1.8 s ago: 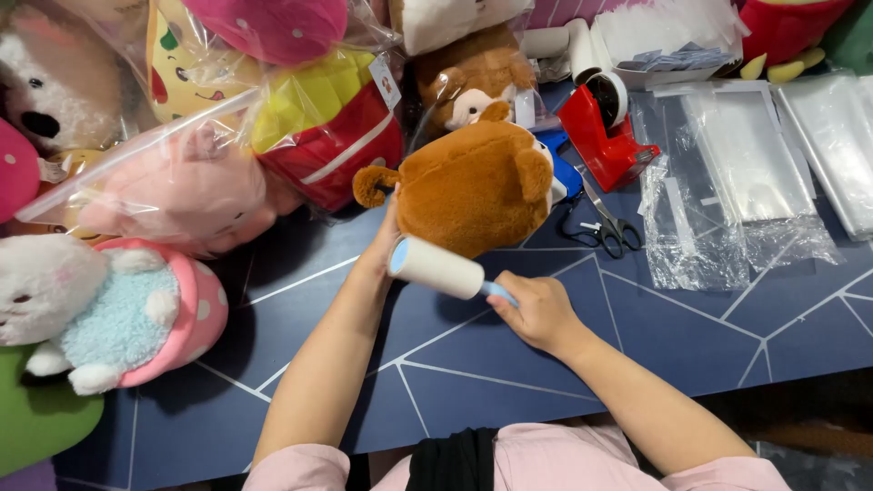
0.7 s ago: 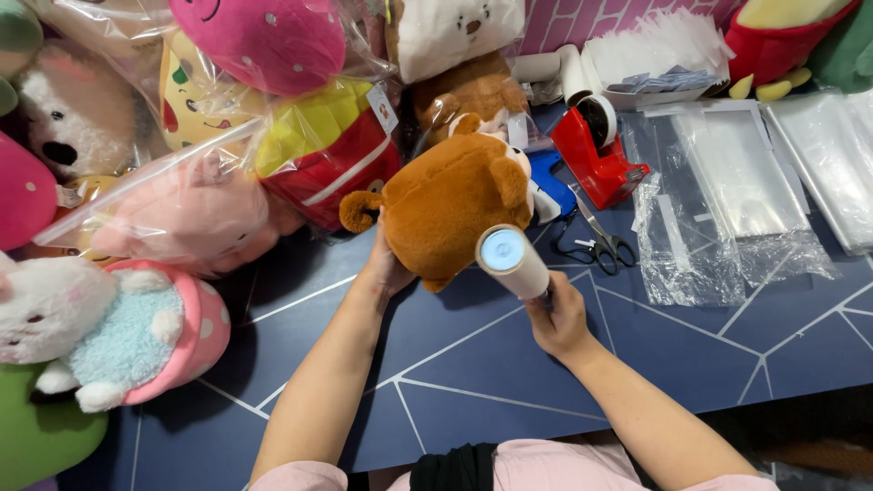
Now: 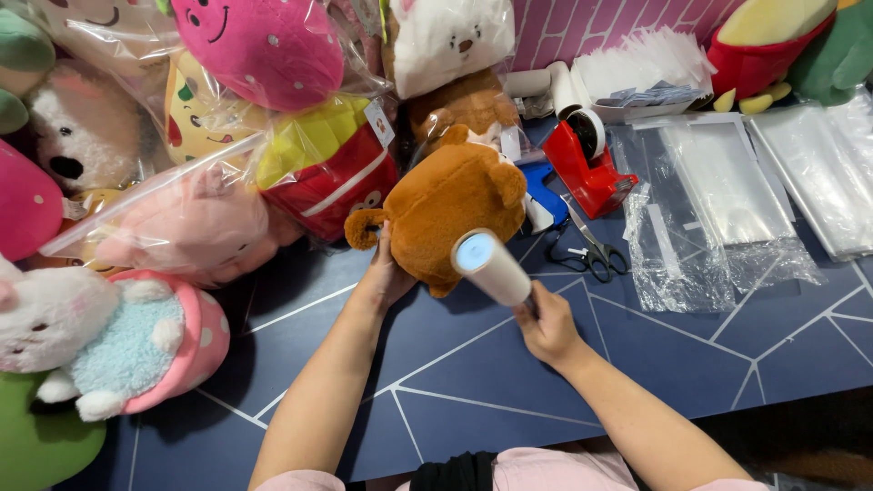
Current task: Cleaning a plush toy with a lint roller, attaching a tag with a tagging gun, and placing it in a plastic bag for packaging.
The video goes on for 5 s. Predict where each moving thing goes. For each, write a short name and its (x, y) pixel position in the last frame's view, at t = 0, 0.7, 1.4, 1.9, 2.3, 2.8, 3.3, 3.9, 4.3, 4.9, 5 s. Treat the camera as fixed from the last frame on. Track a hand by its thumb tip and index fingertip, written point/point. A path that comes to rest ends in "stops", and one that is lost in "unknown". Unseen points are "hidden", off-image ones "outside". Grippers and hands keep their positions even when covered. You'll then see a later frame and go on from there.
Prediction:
brown monkey plush toy: (450, 211) (469, 215) (458, 220) (455, 223) (454, 215) (459, 223) (460, 220) (468, 228) (470, 233) (486, 247) (489, 249)
lint roller with light blue handle: (496, 273) (458, 289) (481, 267) (546, 237) (466, 280) (523, 230) (478, 274) (552, 200) (526, 204) (503, 224) (521, 205)
left hand: (386, 217)/(429, 211) (431, 220)/(435, 212) (417, 227)/(431, 214) (405, 232)/(423, 218) (415, 226)/(429, 217) (430, 234)/(429, 215) (434, 236)/(433, 219) (442, 253)/(413, 205) (456, 256)/(424, 202) (484, 284)/(436, 208) (484, 286)/(441, 211)
right hand: (515, 301)/(517, 304) (491, 316)/(495, 313) (509, 302)/(511, 300) (548, 278)/(535, 283) (499, 313)/(502, 318) (539, 275)/(537, 284) (520, 314)/(514, 291) (578, 247)/(574, 222) (561, 249)/(552, 229) (553, 271)/(540, 249) (566, 251)/(555, 229)

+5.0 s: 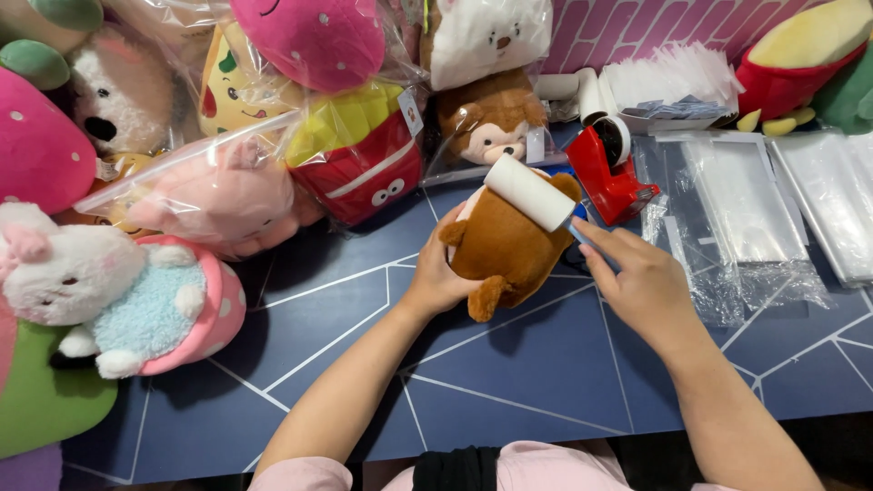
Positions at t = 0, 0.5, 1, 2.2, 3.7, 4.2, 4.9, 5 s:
brown monkey plush toy: (507, 243) (505, 236) (496, 229) (478, 218) (472, 209) stops
lint roller with light blue handle: (543, 202) (512, 247) (571, 194) (557, 204) (466, 290) (512, 244) (520, 236) (498, 256)
left hand: (499, 279)/(462, 202) (496, 277)/(462, 203) (494, 261)/(458, 191) (456, 219)/(436, 195) (411, 209)/(419, 181) (415, 198)/(429, 188) (429, 200)/(434, 192) (428, 200)/(435, 192)
right hand: (584, 250)/(575, 228) (561, 287)/(546, 266) (602, 252)/(597, 227) (573, 249)/(571, 231) (514, 311)/(504, 302) (540, 277)/(541, 272) (546, 273)/(541, 260) (529, 287)/(527, 270)

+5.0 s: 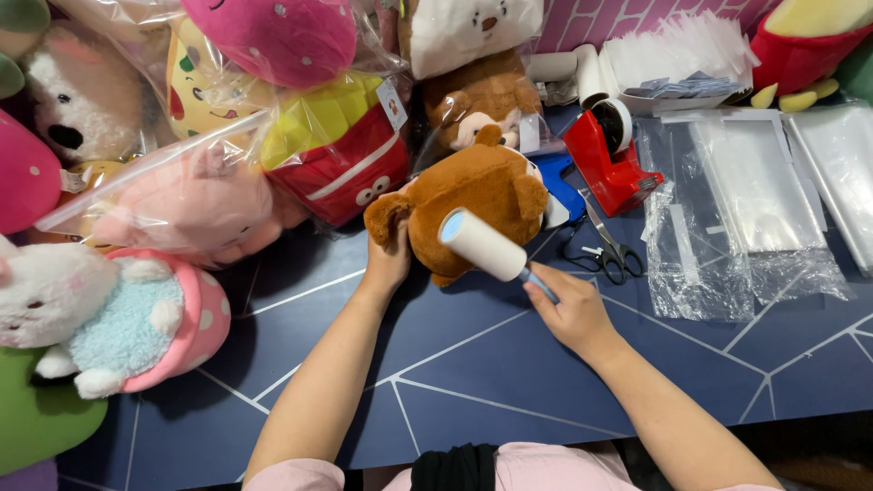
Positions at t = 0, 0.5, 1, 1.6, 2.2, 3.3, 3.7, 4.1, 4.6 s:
brown monkey plush toy: (468, 209) (484, 217) (485, 207) (494, 212) (494, 212) (500, 216) (499, 224) (486, 236) (474, 235)
lint roller with light blue handle: (494, 252) (548, 211) (461, 283) (665, 72) (577, 67) (572, 75) stops
left hand: (414, 200)/(423, 190) (418, 210)/(429, 191) (414, 211)/(421, 192) (424, 221)/(428, 205) (415, 214)/(422, 205) (440, 244)/(437, 209) (495, 291)/(458, 219) (395, 257)/(401, 260) (402, 296)/(392, 275)
right hand: (526, 286)/(524, 268) (567, 258)/(567, 242) (514, 314)/(502, 297) (713, 97)/(726, 78) (586, 32)/outside (605, 185)/(617, 164) (557, 226)/(553, 207) (583, 213)/(560, 202) (591, 215)/(562, 210)

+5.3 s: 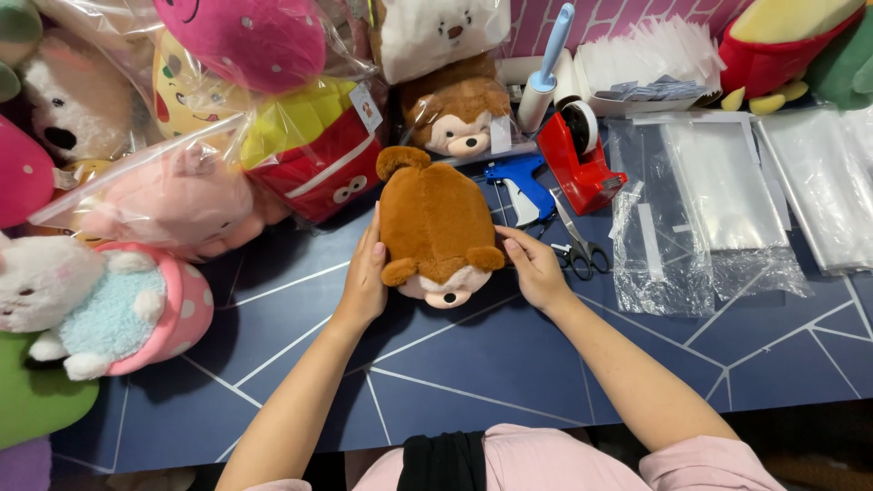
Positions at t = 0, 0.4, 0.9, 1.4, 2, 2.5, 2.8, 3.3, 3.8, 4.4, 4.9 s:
small grey paper tag: hidden hidden hidden hidden hidden (627, 86) (644, 66) (661, 63) (645, 74) (641, 75) hidden
left hand: (378, 240)/(378, 199) (365, 240)/(367, 221) stops
right hand: (505, 236)/(492, 225) (503, 239)/(491, 230) (666, 83)/(652, 85) (635, 90)/(636, 87) (630, 84)/(634, 88) (650, 70)/(647, 75) (673, 47)/(670, 51) (687, 46)/(686, 48) (660, 59)/(659, 56) (659, 55)/(654, 57) (638, 72)/(635, 79)

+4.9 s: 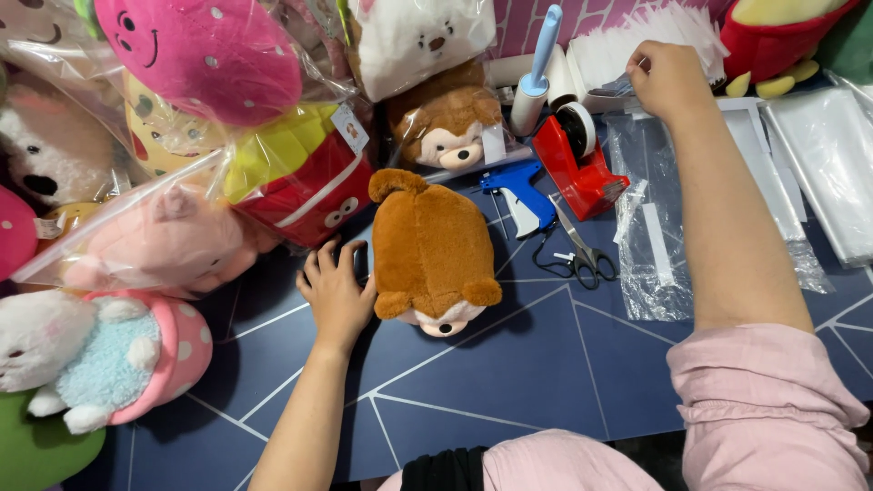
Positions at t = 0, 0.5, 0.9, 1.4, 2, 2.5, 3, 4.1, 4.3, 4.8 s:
blue tagging gun: (521, 192) (521, 192) (521, 192) (521, 192) (521, 192) (521, 192) (521, 192) (513, 186) (522, 188) (581, 245)
small printed paper tag: hidden hidden hidden (685, 83) (722, 62) (634, 154) (505, 384) (496, 357) (497, 361) (475, 363)
left hand: (382, 267)/(362, 247) (384, 267)/(363, 247) (383, 267)/(362, 247) (384, 266)/(363, 248) (384, 267)/(363, 247) (377, 267)/(363, 248) (489, 371)/(522, 357) (486, 371)/(509, 336) (485, 378)/(509, 340) (459, 373)/(492, 337)
right hand: (633, 67)/(630, 74) (664, 90)/(663, 78) (695, 77)/(687, 69) (680, 89)/(692, 80) (753, 42)/(754, 45) (655, 128)/(652, 134) (516, 371)/(508, 367) (512, 226)/(526, 178) (528, 226)/(538, 175) (604, 268)/(608, 255)

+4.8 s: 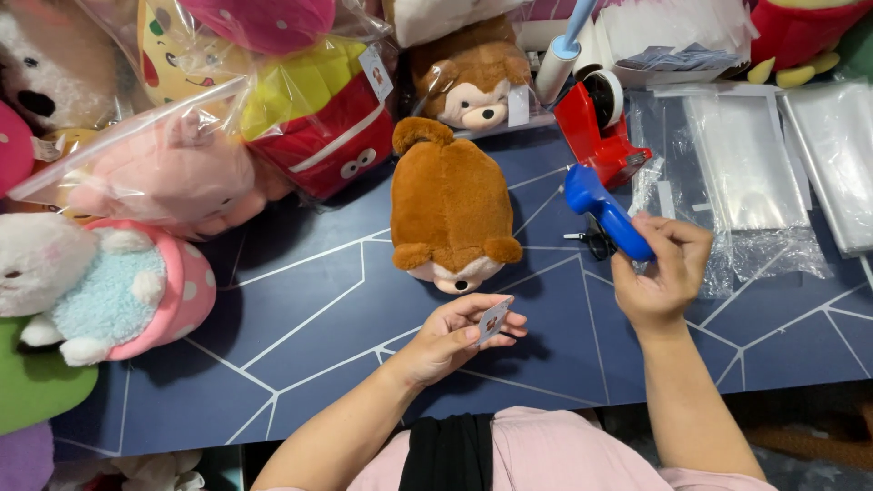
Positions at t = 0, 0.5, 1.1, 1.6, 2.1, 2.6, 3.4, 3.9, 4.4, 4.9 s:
brown monkey plush toy: (452, 207) (452, 207) (452, 207) (452, 207) (452, 207) (452, 207) (440, 208) (430, 210) (435, 210) (440, 210)
blue tagging gun: (604, 213) (715, 208) (558, 314) (549, 318) (550, 322) (608, 293) (538, 271) (526, 270) stops
small printed paper tag: (492, 322) (491, 319) (461, 302) (467, 299) (492, 315) (555, 279) (484, 264) (475, 268) (470, 268) (465, 274)
left hand: (478, 330)/(510, 298) (476, 331)/(507, 298) (450, 322)/(468, 279) (469, 323)/(474, 280) (487, 337)/(498, 301) (501, 280)/(504, 270) (454, 223)/(457, 221) (445, 236)/(448, 231) (445, 239)/(446, 244) (455, 259)/(458, 258)
right hand: (628, 235)/(636, 220) (646, 243)/(705, 219) (524, 324)/(528, 310) (512, 328)/(511, 321) (511, 334)/(517, 332) (573, 299)/(579, 310) (507, 277)/(509, 270) (499, 273)/(502, 273) (503, 273)/(504, 273) (484, 272)/(488, 278)

